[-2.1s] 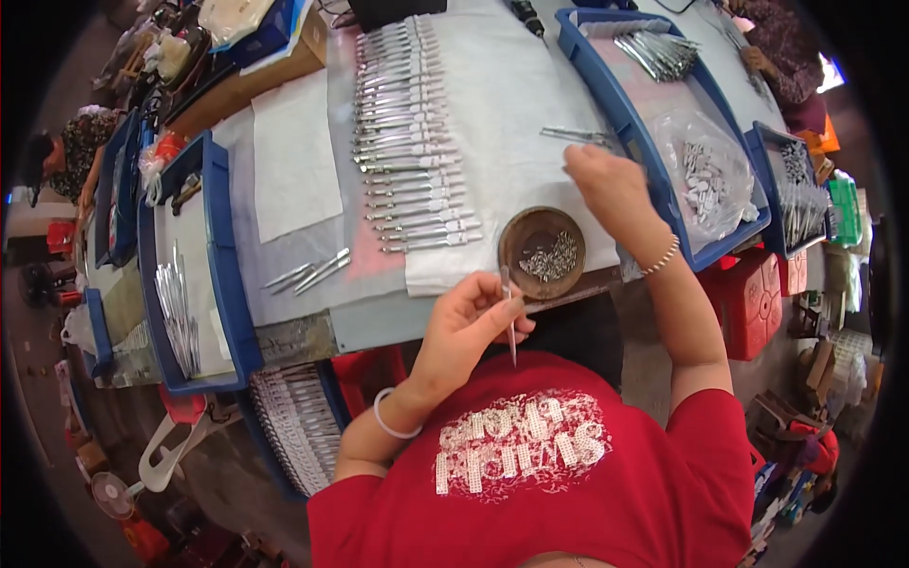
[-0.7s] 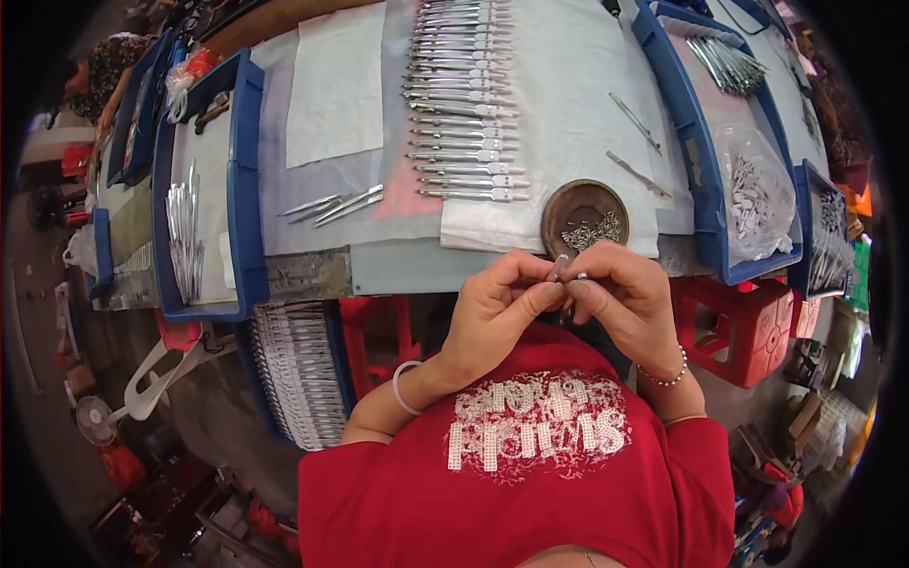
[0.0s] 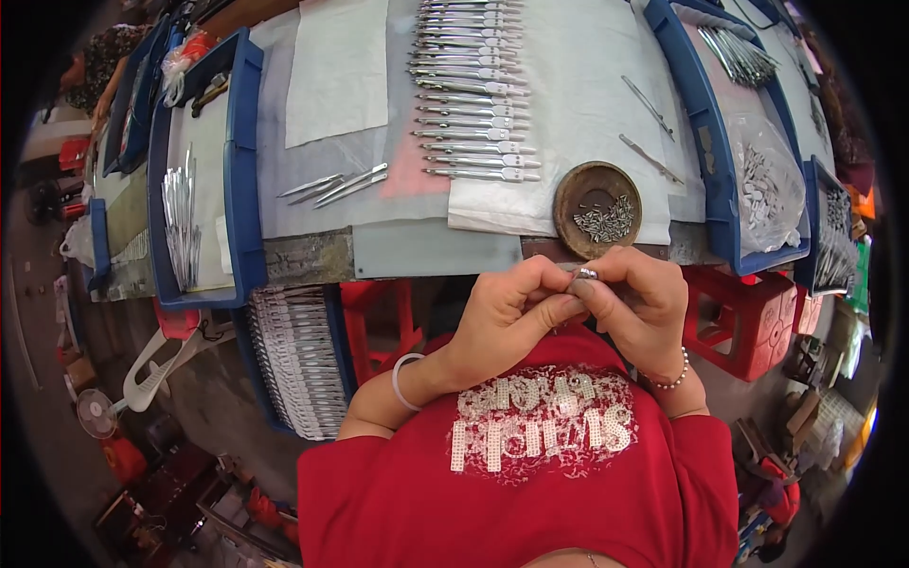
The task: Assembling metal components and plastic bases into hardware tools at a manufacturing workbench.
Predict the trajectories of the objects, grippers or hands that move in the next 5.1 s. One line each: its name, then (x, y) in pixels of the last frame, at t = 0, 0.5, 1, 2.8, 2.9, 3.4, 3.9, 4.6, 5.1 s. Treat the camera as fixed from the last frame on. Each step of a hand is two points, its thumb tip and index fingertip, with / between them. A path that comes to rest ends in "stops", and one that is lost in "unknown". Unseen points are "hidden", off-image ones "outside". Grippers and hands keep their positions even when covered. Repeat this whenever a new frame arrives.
silver compass needle leg: (575, 277) (569, 288) (573, 289) (627, 289) (620, 289) (594, 281) (592, 287) (610, 280) (625, 282)
silver compass lead-holder leg: (587, 274) (575, 290) (579, 291) (630, 293) (624, 293) (598, 285) (597, 291) (614, 283) (629, 285)
white plastic compass head: hidden hidden hidden hidden hidden hidden hidden (640, 279) (662, 274)
left hand: (572, 301)/(577, 292) (584, 257)/(580, 260) (597, 246)/(587, 253) (632, 258)/(636, 292) (624, 258)/(629, 292) (596, 253)/(609, 286) (596, 258)/(609, 291) (616, 240)/(629, 274) (631, 298)/(628, 269)
right hand: (581, 285)/(587, 276) (578, 223)/(594, 238) (594, 215)/(605, 235) (772, 241)/(769, 228) (771, 208)/(770, 194) (756, 170)/(754, 168) (770, 186)/(770, 183) (642, 289)/(640, 271) (669, 290)/(669, 262)

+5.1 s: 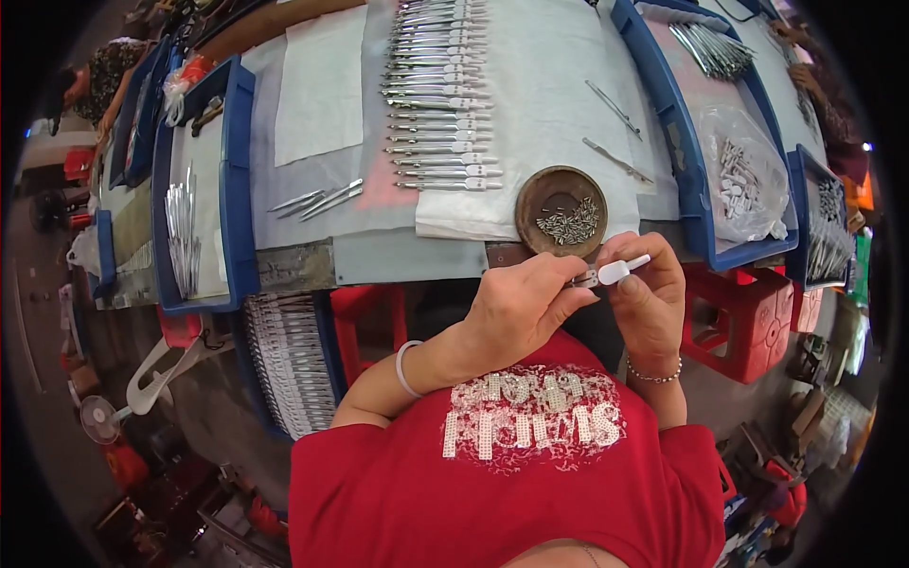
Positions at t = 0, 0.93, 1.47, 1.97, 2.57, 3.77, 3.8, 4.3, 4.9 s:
silver compass needle leg: (579, 280) (532, 303) (518, 316) (526, 308) (527, 306) (501, 285) (500, 284) (505, 279) (511, 273)
silver compass lead-holder leg: (584, 283) (535, 306) (522, 318) (529, 309) (531, 308) (505, 286) (504, 286) (509, 281) (514, 274)
white plastic compass head: (616, 270) (568, 269) (540, 276) (543, 264) (544, 261) (517, 238) (517, 238) (523, 235) (532, 232)
left hand: (587, 296)/(582, 267) (542, 270)/(565, 289) (530, 264)/(557, 286) (527, 251)/(554, 277) (530, 251)/(555, 274) (497, 234)/(528, 251) (497, 234)/(528, 251) unknown
right hand: (624, 286)/(625, 259) (587, 243)/(570, 226) (544, 167)/(530, 194) (549, 149)/(533, 172) (535, 151)/(524, 174) (576, 205)/(580, 197) (578, 205)/(581, 196) (578, 211)/(585, 204) (550, 237)/(548, 228)

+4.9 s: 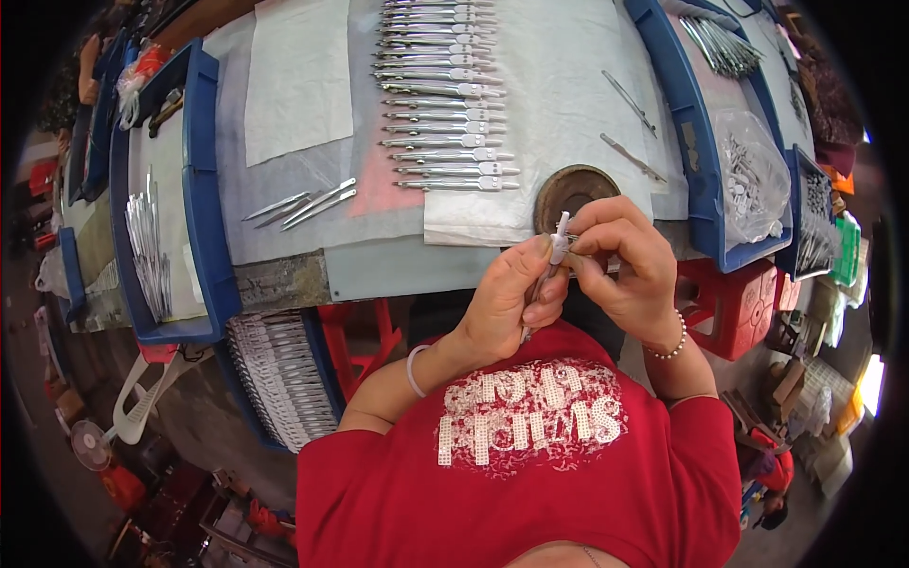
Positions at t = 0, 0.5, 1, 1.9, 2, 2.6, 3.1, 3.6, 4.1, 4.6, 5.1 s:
silver compass needle leg: (538, 290) (544, 297) (556, 318) (539, 331) (534, 324) (512, 307) (526, 303) (538, 320) stops
silver compass lead-holder leg: (541, 291) (546, 299) (558, 319) (542, 332) (536, 326) (517, 308) (530, 305) (541, 322) stops
white plastic compass head: (560, 244) (568, 254) (585, 256) (573, 270) (560, 265) (539, 252) (547, 251) (567, 274) stops
left hand: (536, 239)/(564, 258) (545, 252)/(562, 275) (562, 275)/(584, 279) (545, 278)/(575, 294) (533, 272)/(568, 287) (509, 256)/(544, 270) (516, 245)/(549, 269) (545, 270)/(573, 286) (570, 295)/(585, 322) (574, 282)/(583, 308) (555, 261)/(581, 291)
right hand: (581, 252)/(584, 245) (567, 267)/(569, 243) (572, 270)/(566, 264) (582, 246)/(578, 241) (588, 218)/(588, 210) (589, 225)/(592, 218) (564, 262)/(567, 253) (577, 276)/(562, 249) (603, 202)/(587, 219) (612, 188)/(598, 207) (590, 171)/(581, 189)

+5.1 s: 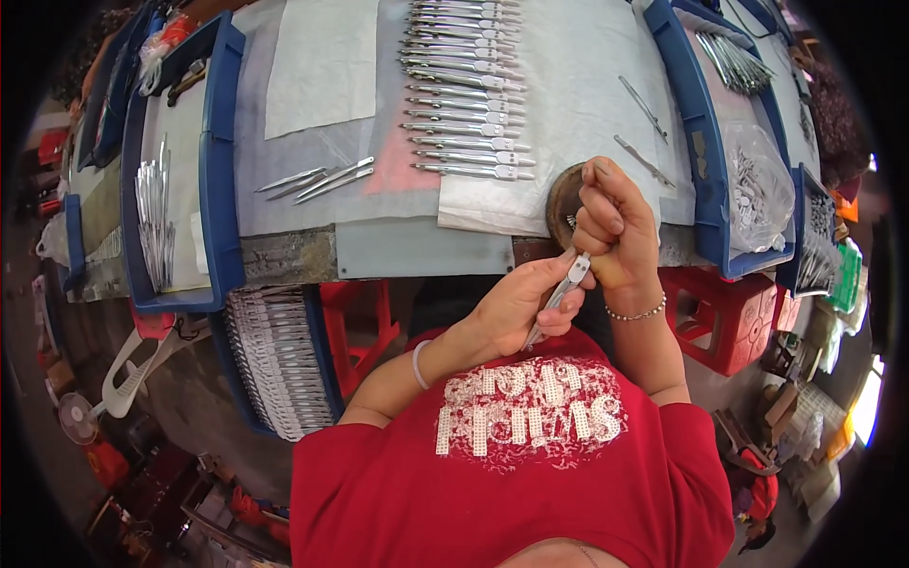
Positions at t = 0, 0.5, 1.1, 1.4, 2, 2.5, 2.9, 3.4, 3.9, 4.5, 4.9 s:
silver compass needle leg: (551, 305) (504, 299) (442, 88) stops
silver compass lead-holder leg: (555, 307) (509, 300) (443, 93) stops
white plastic compass head: (579, 267) hidden hidden hidden (493, 93) stops
silver compass needle leg: (291, 180) (291, 180) (291, 180) (291, 180) (291, 180) (379, 203) (470, 230) (543, 283) (541, 297) (537, 276) (539, 272)
left hand: (566, 252)/(589, 282) (530, 241)/(553, 252) (307, 204)/(310, 169) (311, 254)/(307, 232) (309, 179)/(309, 163) (306, 173)/(297, 166) (415, 242)/(388, 231) (525, 314)/(523, 295) (541, 315)/(540, 315) (535, 295)/(542, 293) (541, 284)/(548, 284)
right hand: (604, 165)/(596, 181) (562, 290)/(540, 262) (515, 105)/(504, 95) (496, 96)/(494, 91) (544, 230)/(541, 216) (530, 296)/(525, 279) (516, 278)/(491, 244) (554, 269)/(541, 274) (541, 265)/(534, 277) (535, 243)/(530, 259) (536, 236)/(532, 250)

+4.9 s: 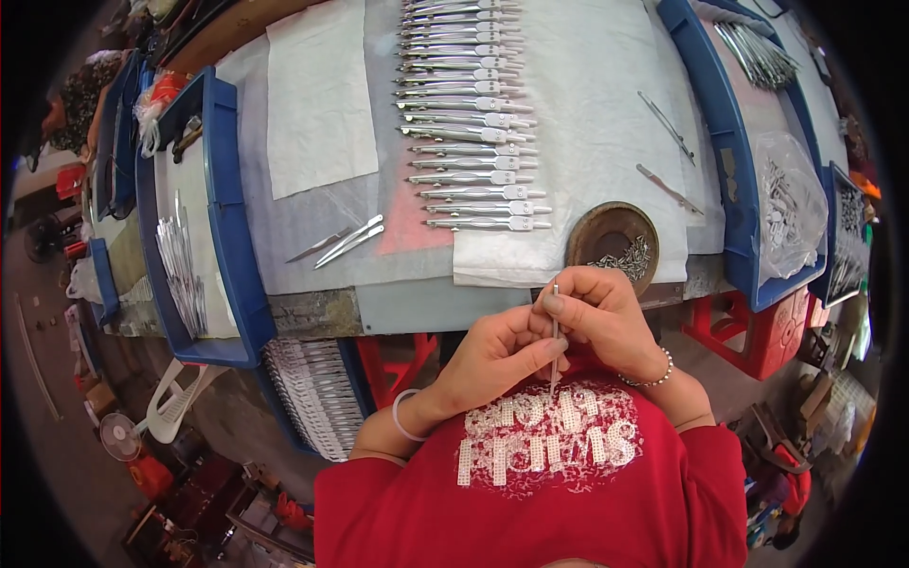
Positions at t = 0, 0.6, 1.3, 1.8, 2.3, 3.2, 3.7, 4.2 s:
silver compass needle leg: (554, 335) (555, 306) (491, 345) (596, 328) (599, 354) (573, 360) (564, 385) (598, 387)
silver compass lead-holder leg: (669, 189) (669, 189) (644, 259) (609, 332) (609, 341) (587, 342) (583, 358) (603, 365)
left hand: (556, 346)/(564, 342) (518, 324)/(515, 321) (479, 343)/(495, 332) (581, 341)/(587, 323) (583, 362)/(586, 349) (594, 316)/(588, 308) (604, 340)/(591, 328) (628, 343)/(618, 337)
right hand: (550, 300)/(547, 311) (600, 268)/(589, 261) (692, 232)/(696, 223) (618, 339)/(613, 326) (596, 357)/(604, 339) (594, 271)/(600, 285) (609, 289)/(613, 303) (642, 301)/(639, 315)

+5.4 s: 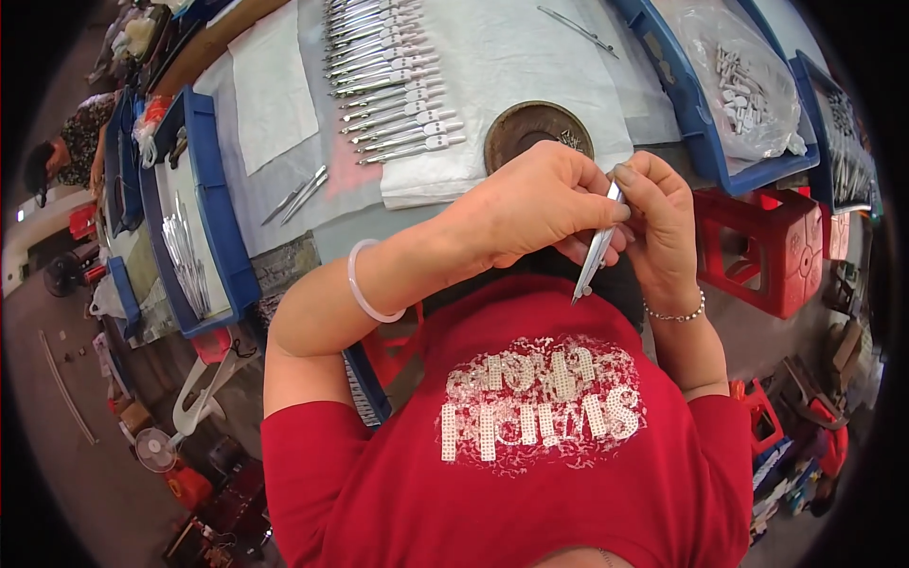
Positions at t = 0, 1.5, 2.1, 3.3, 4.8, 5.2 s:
silver compass needle leg: (595, 247) (531, 265) (463, 214) (491, 205) (521, 241) (547, 246)
silver compass lead-holder leg: (602, 250) (556, 267) hidden (601, 89) stops
silver compass lead-holder leg: (578, 30) (578, 30) (578, 30) (498, 202) (529, 244) (556, 250)
left hand: (626, 205)/(618, 218) (552, 221)/(555, 235) (456, 198)/(476, 188) (484, 239)/(493, 223) (503, 181)/(545, 206) (546, 201)/(570, 241)
right hand: (625, 168)/(630, 187) (552, 186)/(557, 202) (571, 69)/(580, 67) (488, 219)/(494, 206) (544, 178)/(560, 197) (696, 156)/(691, 148)

